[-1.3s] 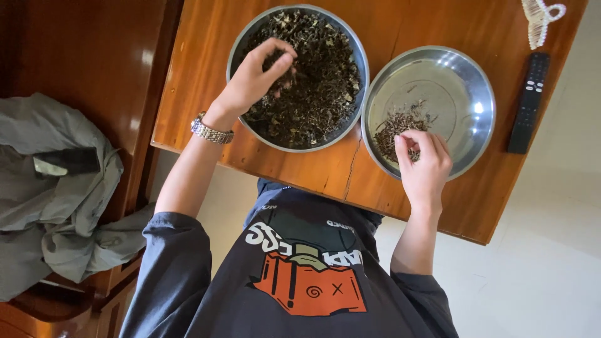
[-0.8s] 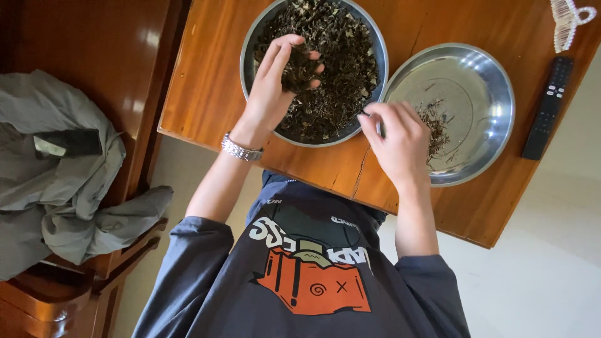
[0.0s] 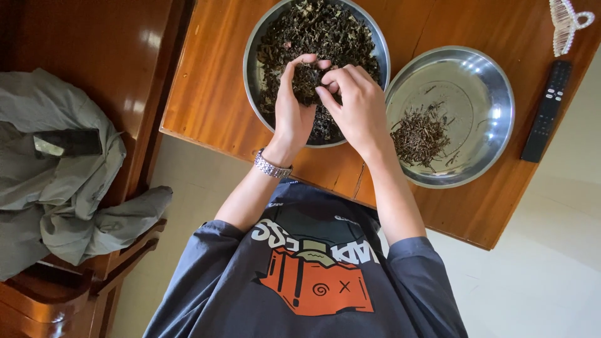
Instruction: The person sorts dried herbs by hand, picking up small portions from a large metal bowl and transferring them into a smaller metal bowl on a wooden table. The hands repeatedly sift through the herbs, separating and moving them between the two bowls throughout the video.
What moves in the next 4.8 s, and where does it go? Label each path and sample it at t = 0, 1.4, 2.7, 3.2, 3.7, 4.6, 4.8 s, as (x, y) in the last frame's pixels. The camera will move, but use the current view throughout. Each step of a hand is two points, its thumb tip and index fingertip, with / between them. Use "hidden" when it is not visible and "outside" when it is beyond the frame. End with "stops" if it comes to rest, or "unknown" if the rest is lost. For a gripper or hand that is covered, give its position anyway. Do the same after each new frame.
left hand: (296, 66)/(314, 61) (298, 61)/(312, 50) (293, 68)/(315, 52) (295, 66)/(319, 50) (296, 67)/(320, 50) (301, 69)/(324, 53) (301, 67)/(327, 52)
right hand: (320, 89)/(326, 82) (347, 88)/(348, 91) (319, 84)/(321, 88) (322, 83)/(324, 89) (324, 83)/(324, 88) (330, 84)/(333, 88) (331, 86)/(334, 87)

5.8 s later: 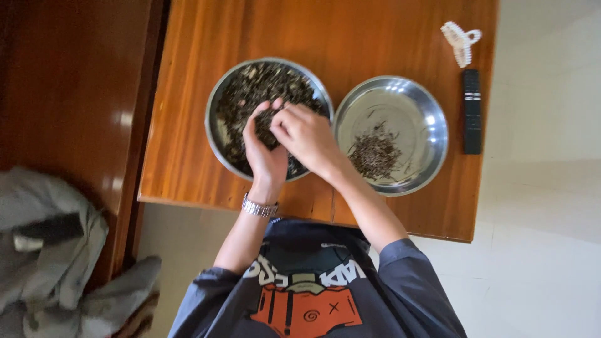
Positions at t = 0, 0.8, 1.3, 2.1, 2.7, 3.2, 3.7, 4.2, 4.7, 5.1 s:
right hand: (275, 125)/(279, 127) (279, 126)/(281, 129) (279, 126)/(282, 128) (324, 137)/(325, 138) (371, 147)/(375, 146) (289, 138)/(291, 137) (284, 139)/(286, 133) (283, 138)/(286, 137) (290, 134)/(289, 133) (285, 128)/(287, 126)

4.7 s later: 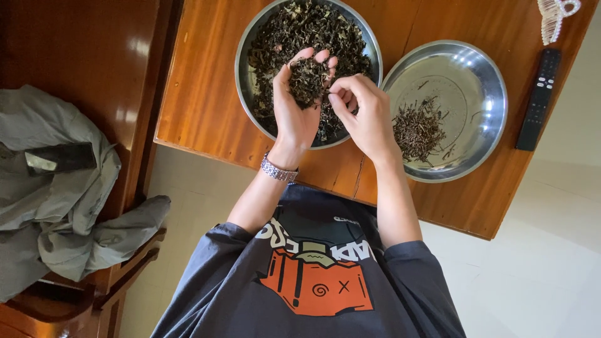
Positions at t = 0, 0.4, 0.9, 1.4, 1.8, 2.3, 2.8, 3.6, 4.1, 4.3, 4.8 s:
handful of dried herbs: (308, 82) (309, 81) (311, 82) (311, 84) (308, 85) (305, 86) (298, 89) (302, 90) (303, 87) hidden hidden
left hand: (288, 66)/(311, 52) (293, 67)/(316, 55) (290, 70)/(314, 54) (289, 73)/(313, 57) (292, 70)/(311, 54) (288, 72)/(310, 56) (284, 75)/(309, 55) (282, 72)/(307, 52) (284, 73)/(307, 48) (280, 71)/(307, 48) (308, 84)/(315, 59)
right hand: (331, 94)/(331, 93) (326, 86)/(330, 84) (328, 88)/(330, 87) (330, 87)/(329, 89) (339, 94)/(342, 91) (438, 123)/(442, 130) (304, 99)/(306, 83) (299, 89)/(303, 79) (302, 84)/(304, 79) (306, 79)/(307, 79) (332, 87)/(332, 87)

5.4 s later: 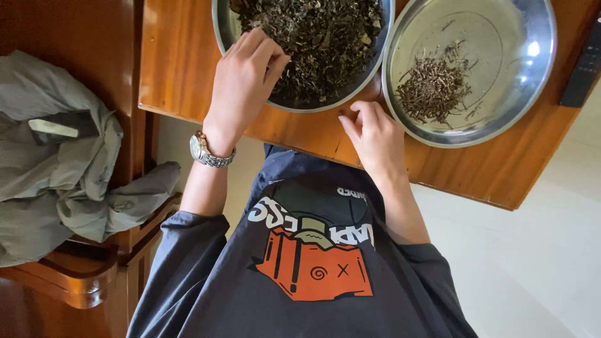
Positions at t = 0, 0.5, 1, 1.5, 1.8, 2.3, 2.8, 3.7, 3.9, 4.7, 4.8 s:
left hand: (287, 54)/(273, 61) (291, 83)/(279, 74) (265, 80)/(281, 81) (290, 83)/(288, 76) (287, 82)/(294, 75) (286, 81)/(282, 77) (271, 78)/(284, 79) (274, 64)/(274, 74) (275, 62)/(276, 73) (331, 71)/(330, 75) (337, 70)/(337, 75)
right hand: (344, 117)/(355, 112) (339, 117)/(349, 112) (348, 119)/(352, 119) (344, 117)/(348, 116) (350, 99)/(352, 97) (340, 63)/(343, 57) (320, 52)/(325, 50) (309, 43)/(312, 43) (310, 42)/(313, 41) (337, 66)/(334, 58) (344, 68)/(341, 58)

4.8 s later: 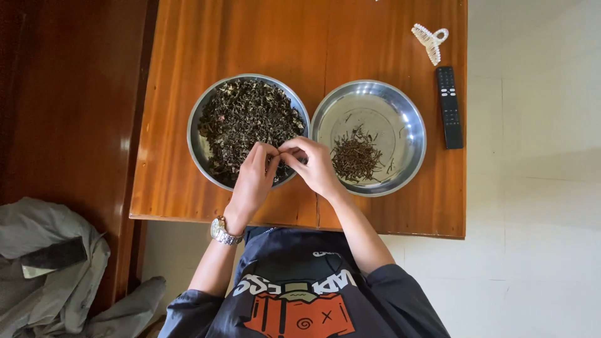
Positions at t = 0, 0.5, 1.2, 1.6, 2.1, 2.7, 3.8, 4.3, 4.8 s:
left hand: (276, 155)/(276, 157) (299, 151)/(302, 148) (280, 156)/(279, 153) (263, 170)/(254, 173) (246, 168)/(237, 163) (249, 158)/(241, 161) (245, 149)/(235, 139) (247, 154)/(243, 149) (251, 159)/(247, 156)
right hand: (280, 153)/(276, 147) (306, 146)/(304, 139) (320, 145)/(318, 138) (354, 151)/(356, 146) (353, 154)/(351, 153) (350, 156)/(353, 159) (345, 158)/(348, 160) (348, 164)/(350, 166) (349, 174)/(350, 177)

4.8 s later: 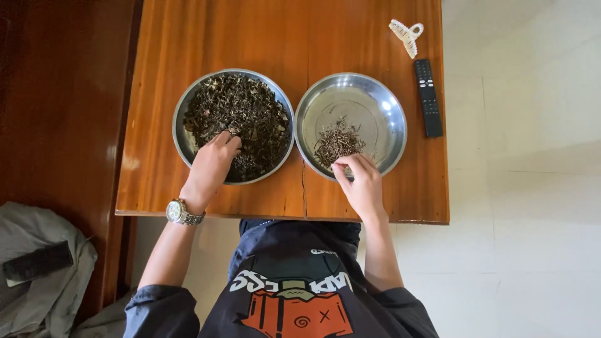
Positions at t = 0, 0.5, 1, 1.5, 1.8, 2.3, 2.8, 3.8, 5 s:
left hand: (239, 154)/(234, 151) (243, 150)/(234, 150) (247, 148)/(230, 149) (235, 140)/(225, 143) (239, 142)/(239, 142) (247, 140)/(241, 140) (241, 139)/(240, 143) (245, 145)/(240, 145) (285, 163)/(278, 154)
right hand: (334, 164)/(335, 167) (330, 166)/(332, 169) (322, 164)/(324, 166) (323, 161)/(325, 163) (323, 162)/(325, 164) (321, 163)/(324, 164) (312, 164)/(313, 165) (305, 165)/(307, 167) (285, 159)/(285, 160)

